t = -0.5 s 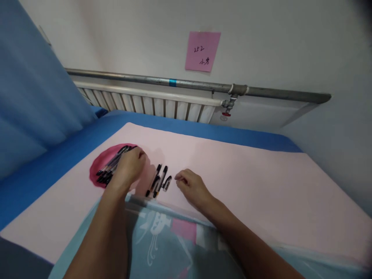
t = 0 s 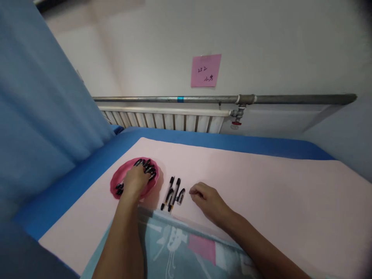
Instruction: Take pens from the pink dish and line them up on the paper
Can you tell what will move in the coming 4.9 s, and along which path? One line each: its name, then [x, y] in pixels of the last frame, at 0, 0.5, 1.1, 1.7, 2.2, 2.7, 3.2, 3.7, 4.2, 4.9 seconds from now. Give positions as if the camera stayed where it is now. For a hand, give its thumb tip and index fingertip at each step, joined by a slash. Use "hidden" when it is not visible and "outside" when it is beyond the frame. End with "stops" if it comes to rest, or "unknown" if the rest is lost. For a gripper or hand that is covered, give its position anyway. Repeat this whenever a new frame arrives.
black gel pen with clear barrel: hidden hidden [207, 179] [216, 185] [209, 183] [222, 194] [225, 188] [222, 190] [223, 190] [220, 188]
clear and black pen cap: hidden hidden [212, 170] [217, 176] [255, 162] [247, 186] [243, 181] [240, 185] [243, 183] [239, 182]
left hand: [146, 171]/[145, 170] [140, 170]/[141, 172] [206, 181]/[207, 179] [215, 187]/[217, 178] [210, 185]/[214, 190] [224, 196]/[227, 198] [226, 192]/[228, 202] [224, 192]/[225, 202] [226, 192]/[226, 202] [222, 190]/[222, 201]
right hand: [195, 194]/[191, 196] [195, 194]/[191, 198] [215, 167]/[206, 171] [218, 171]/[214, 180] [243, 162]/[240, 159] [229, 178]/[233, 186] [228, 177]/[230, 180] [223, 179]/[226, 184] [226, 178]/[229, 182] [225, 178]/[222, 179]

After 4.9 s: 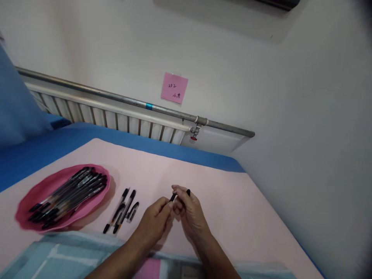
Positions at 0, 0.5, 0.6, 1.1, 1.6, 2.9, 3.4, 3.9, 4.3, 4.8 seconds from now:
black gel pen with clear barrel: [171, 200] [171, 201] [171, 200] [173, 203] [171, 201] [142, 216] [137, 216] stops
clear and black pen cap: [188, 193] [189, 195] [189, 194] [194, 191] [192, 192] [182, 189] [170, 194] [158, 198] [151, 209] [148, 205]
thin black ink refill: hidden hidden hidden hidden hidden [163, 212] [151, 215] [140, 217] [140, 217] hidden
left hand: [173, 202]/[173, 212] [173, 202]/[173, 212] [172, 202]/[172, 212] [174, 205]/[170, 216] [173, 203]/[169, 213] [150, 199]/[145, 208] [143, 197]/[140, 201] [137, 191]/[134, 195] stops
right hand: [177, 190]/[175, 189] [175, 190]/[177, 194] [176, 190]/[176, 192] [183, 186]/[183, 188] [179, 189]/[180, 189] [171, 190]/[175, 190] unknown

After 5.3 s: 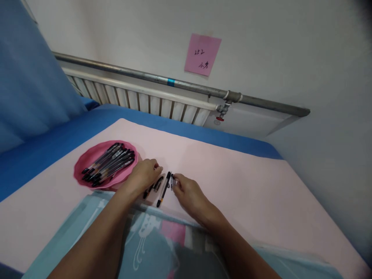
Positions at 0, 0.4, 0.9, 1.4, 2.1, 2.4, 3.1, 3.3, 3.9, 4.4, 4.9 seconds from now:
left hand: [161, 167]/[158, 169] [161, 167]/[158, 170] [160, 167]/[157, 170] [157, 160]/[156, 162] [141, 150]/[141, 155] [143, 152]/[144, 156] [147, 154]/[147, 157] stops
right hand: [176, 185]/[170, 182] [173, 189]/[168, 185] [171, 189]/[168, 189] [173, 187]/[167, 185] [175, 182]/[170, 181] [172, 187]/[168, 185] [170, 191]/[165, 192] [173, 190]/[168, 191] [177, 189]/[171, 189] [175, 193]/[167, 188] [175, 191]/[166, 185]

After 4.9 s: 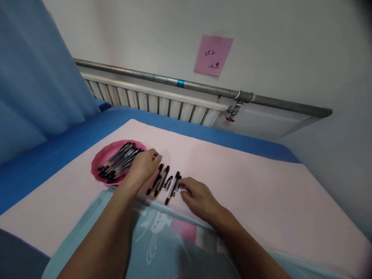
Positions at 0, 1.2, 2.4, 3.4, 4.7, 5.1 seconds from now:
black gel pen with clear barrel: hidden hidden [193, 178] [204, 180] [214, 187] [218, 188]
clear and black pen cap: hidden hidden [203, 159] [209, 169] [235, 185] [237, 183]
left hand: [160, 155]/[159, 158] [127, 143]/[129, 145] [200, 166]/[198, 171] [209, 178]/[210, 177] [216, 190]/[215, 195] [218, 187]/[216, 197]
right hand: [186, 191]/[176, 185] [189, 181]/[183, 181] [207, 165]/[195, 167] [207, 166]/[202, 169] [221, 178]/[224, 185] [223, 179]/[221, 181]

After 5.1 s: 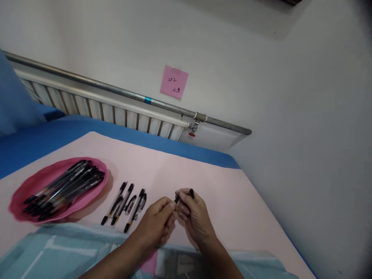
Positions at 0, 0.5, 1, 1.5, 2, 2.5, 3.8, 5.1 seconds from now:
black gel pen with clear barrel: [176, 201] [175, 201] [175, 200] [173, 201] [174, 202] [174, 201] [175, 203] [145, 210]
left hand: [176, 201]/[175, 211] [176, 200]/[172, 211] [175, 200]/[172, 212] [173, 201]/[171, 213] [173, 202]/[172, 214] [172, 201]/[170, 213] [175, 204]/[173, 215] [154, 196]/[150, 202]

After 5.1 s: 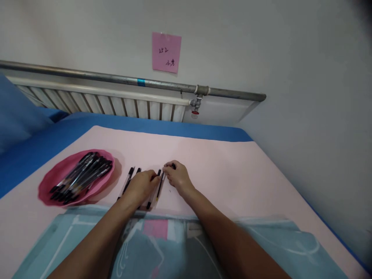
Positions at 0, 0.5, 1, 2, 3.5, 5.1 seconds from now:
clear and black pen cap: hidden [172, 171] [171, 180] [165, 185] [159, 184] [157, 183]
thin black ink refill: hidden [170, 195] [162, 193] [154, 191] stops
left hand: [160, 176]/[158, 182] [144, 168]/[143, 173] [143, 168]/[142, 172] stops

